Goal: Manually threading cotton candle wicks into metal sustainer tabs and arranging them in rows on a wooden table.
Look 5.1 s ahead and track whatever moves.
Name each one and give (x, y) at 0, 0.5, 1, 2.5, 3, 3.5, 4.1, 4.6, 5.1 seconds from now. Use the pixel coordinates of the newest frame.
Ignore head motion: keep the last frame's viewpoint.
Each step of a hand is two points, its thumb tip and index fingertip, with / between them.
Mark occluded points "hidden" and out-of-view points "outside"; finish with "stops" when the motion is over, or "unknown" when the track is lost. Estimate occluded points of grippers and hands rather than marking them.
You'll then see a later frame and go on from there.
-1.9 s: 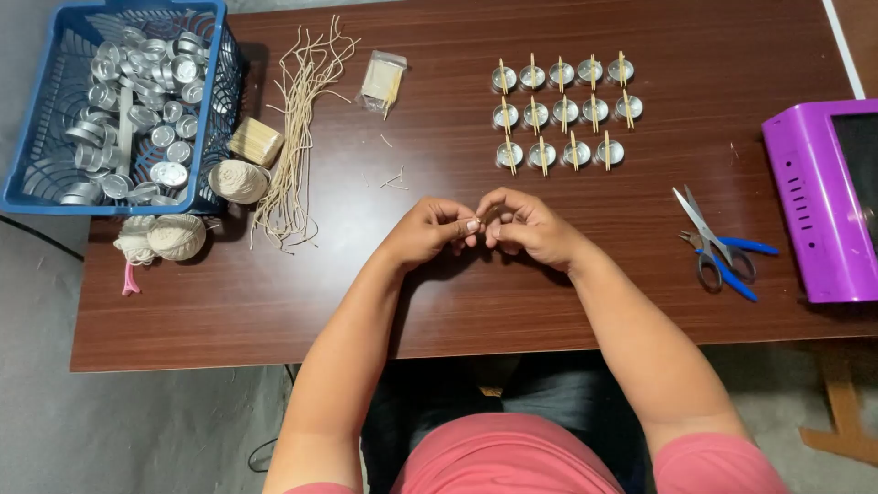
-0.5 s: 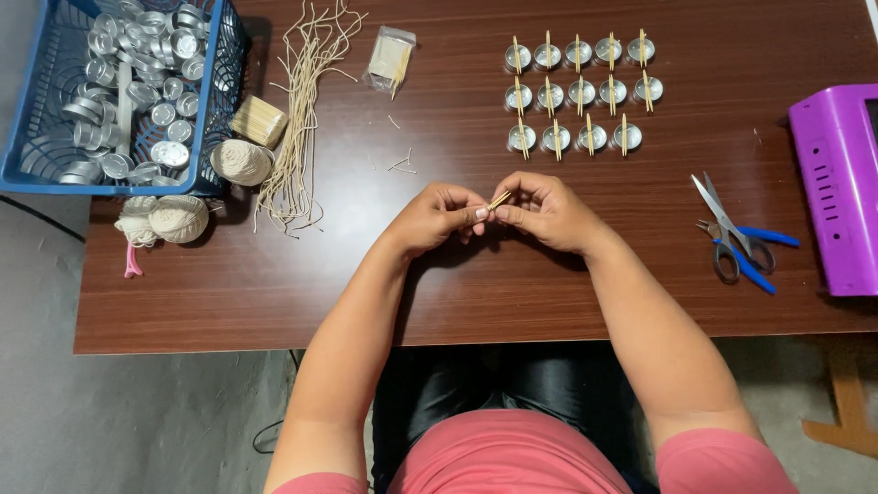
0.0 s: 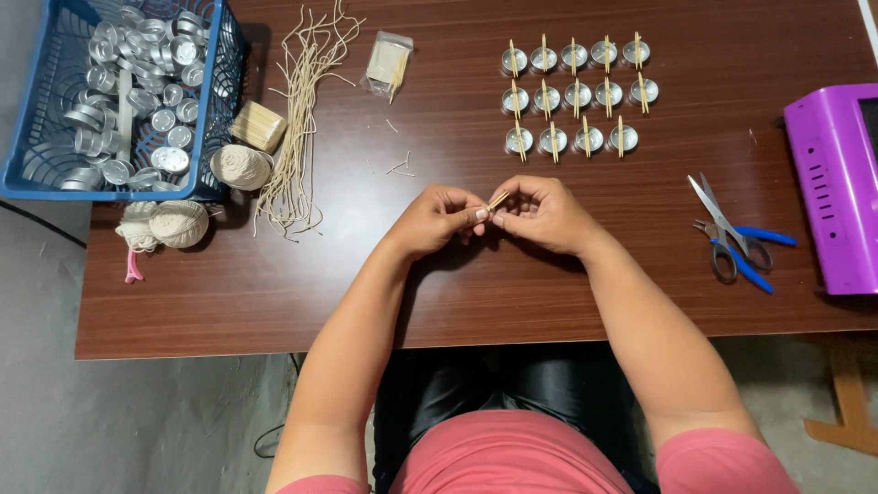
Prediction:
pair of wooden toothpicks with wick: (495, 203) (494, 203) (495, 204) (493, 201) (494, 201) (486, 187) (500, 203) (513, 216) (498, 190)
left hand: (489, 214)/(490, 218) (488, 212)/(489, 216) (489, 213)/(490, 215) (485, 213)/(486, 195) (486, 209)/(489, 195) (477, 193)/(480, 180) (484, 212)/(494, 206) (497, 219)/(507, 217) (487, 199)/(492, 191)
right hand: (493, 220)/(487, 196) (492, 217)/(488, 199) (494, 209)/(494, 202) (495, 199)/(493, 195) (500, 202)/(495, 195) (497, 197)/(492, 196) (498, 200)/(493, 198) (515, 204)/(510, 207) (496, 200)/(493, 198)

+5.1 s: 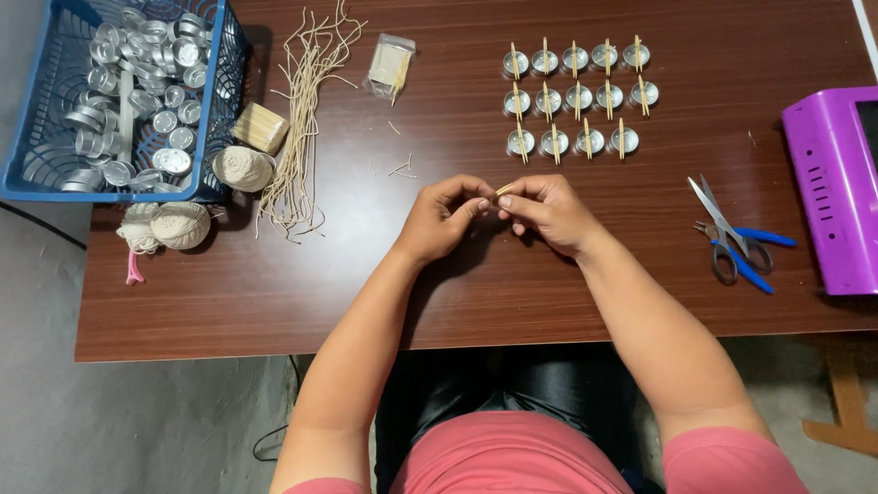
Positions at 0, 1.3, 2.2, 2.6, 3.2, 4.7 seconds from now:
pair of wooden toothpicks with wick: (501, 192) (508, 204) (502, 194) (500, 190) (495, 191) (491, 207)
left hand: (490, 201)/(495, 194) (484, 214)/(508, 212) (491, 203)/(498, 198) (490, 201)/(497, 194) (483, 200)/(491, 192) (487, 211)/(479, 194)

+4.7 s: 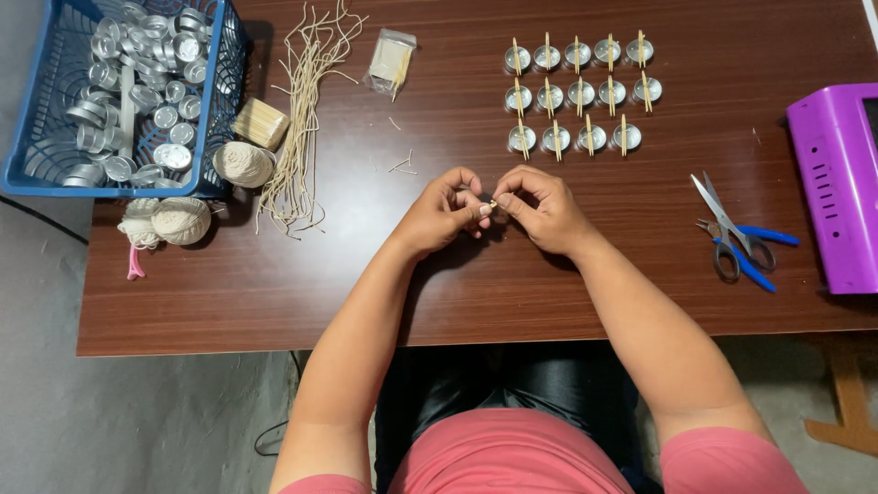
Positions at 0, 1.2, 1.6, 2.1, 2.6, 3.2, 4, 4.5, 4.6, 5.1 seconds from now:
pair of wooden toothpicks with wick: (491, 204) (495, 190) (499, 195) (484, 172) (493, 177) (497, 187) (500, 194) (499, 191) (498, 187) (493, 182)
left hand: (488, 209)/(480, 191) (486, 199)/(476, 188) (491, 202)/(479, 194) (478, 182)/(466, 177) (486, 189)/(472, 179) (492, 197)/(492, 190) (491, 201)/(494, 198) (489, 197)/(494, 193) stops
right hand: (498, 196)/(495, 198) (493, 201)/(494, 207) (498, 204)/(493, 207) (496, 197)/(496, 190) (493, 189)/(492, 182) (502, 180)/(501, 177) (498, 198)/(495, 194) (498, 192)/(494, 187) (500, 185)/(495, 181) (498, 184)/(486, 171)

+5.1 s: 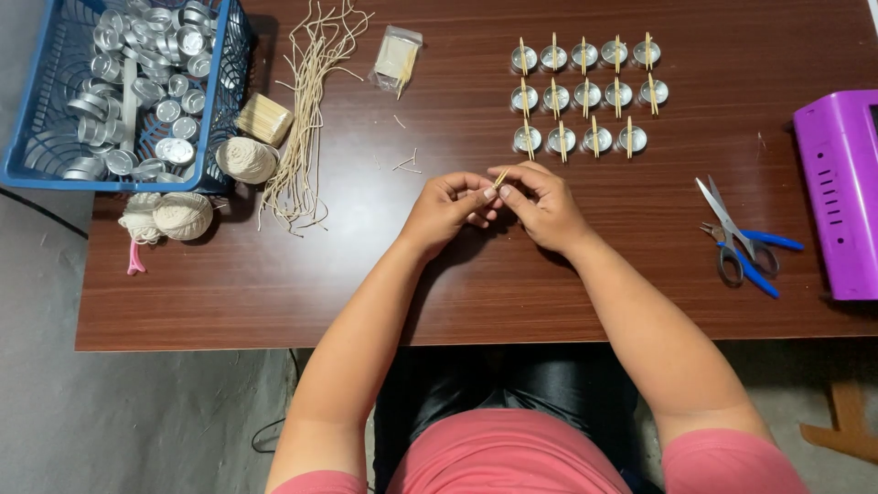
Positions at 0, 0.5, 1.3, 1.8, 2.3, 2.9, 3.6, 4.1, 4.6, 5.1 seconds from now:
pair of wooden toothpicks with wick: (498, 182) (492, 171) (488, 170) (500, 165) (496, 164) (495, 169) (493, 170) (494, 162) (510, 160) (501, 170)
aluminium tealight cup: hidden hidden hidden hidden hidden hidden hidden (159, 7) (491, 164) (493, 172)
left hand: (495, 191)/(497, 187) (491, 181)/(491, 176) (492, 185)/(490, 175) (481, 201)/(487, 191) (172, 100)/(176, 89) (174, 138)/(174, 141) (174, 136)/(190, 133) (152, 14)/outside (481, 170)/(487, 141) (485, 181)/(489, 150)
right hand: (503, 185)/(492, 172) (484, 199)/(486, 199) (487, 195)/(486, 207) (494, 187)/(495, 196) (492, 188)/(494, 195) (492, 193)/(493, 200) (491, 192)/(492, 198) (489, 186)/(489, 194) (500, 183)/(500, 194) (501, 197)/(497, 205)

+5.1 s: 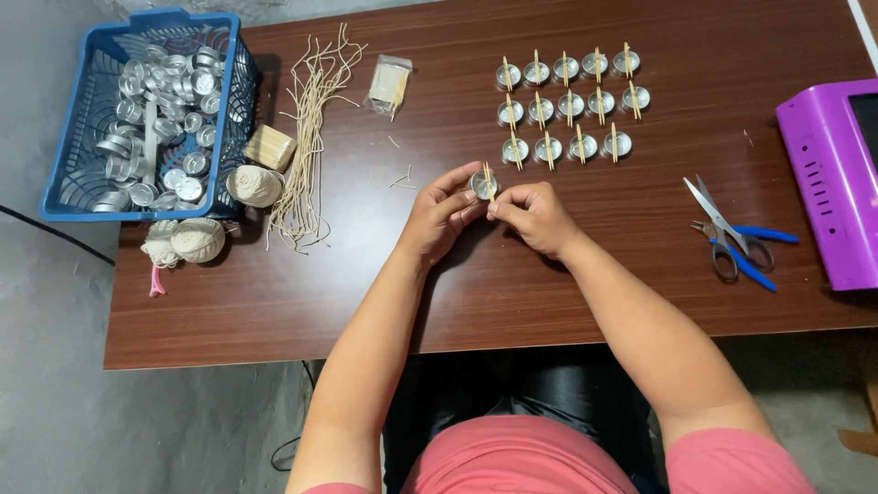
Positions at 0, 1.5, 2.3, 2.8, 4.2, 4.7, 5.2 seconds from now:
pair of wooden toothpicks with wick: (488, 182) (493, 193) (603, 124) (659, 143) (646, 142) stops
aluminium tealight cup: (483, 185) (492, 192) (602, 124) (659, 143) (644, 141) stops
left hand: (475, 194)/(478, 165) (480, 201)/(489, 172) (484, 208)/(494, 176) (489, 210)/(499, 179) (470, 196)/(479, 193) (398, 178)/(404, 175) (391, 174)/(389, 169)
right hand: (490, 208)/(487, 216) (494, 212)/(496, 170) (591, 141)/(611, 106) (657, 160)/(665, 128) (652, 183)/(663, 138) (514, 293)/(513, 274) (512, 292)/(513, 272)

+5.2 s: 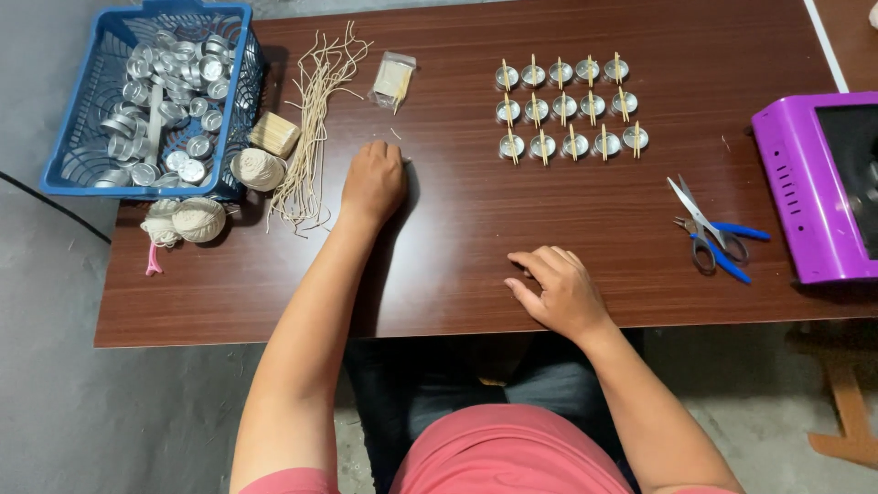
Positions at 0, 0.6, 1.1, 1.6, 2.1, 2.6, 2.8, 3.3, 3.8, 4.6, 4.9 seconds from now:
left hand: (393, 167)/(391, 162) (384, 165)/(382, 162) (388, 158)/(390, 150) (384, 156)/(386, 152) (403, 174)/(396, 162) (390, 137)/(393, 125) (395, 148)/(400, 139) (407, 173)/(400, 164) (400, 158)/(394, 160) (385, 161)/(380, 161) (365, 158)/(366, 150)
right hand: (509, 280)/(509, 260) (510, 280)/(510, 262) (511, 280)/(511, 254) (528, 241)/(565, 191) (529, 242)/(548, 193) (529, 243)/(538, 201) (529, 243)/(537, 203) (529, 244)/(534, 206) (529, 244)/(532, 208) (535, 239)/(536, 213) (536, 240)/(537, 217)

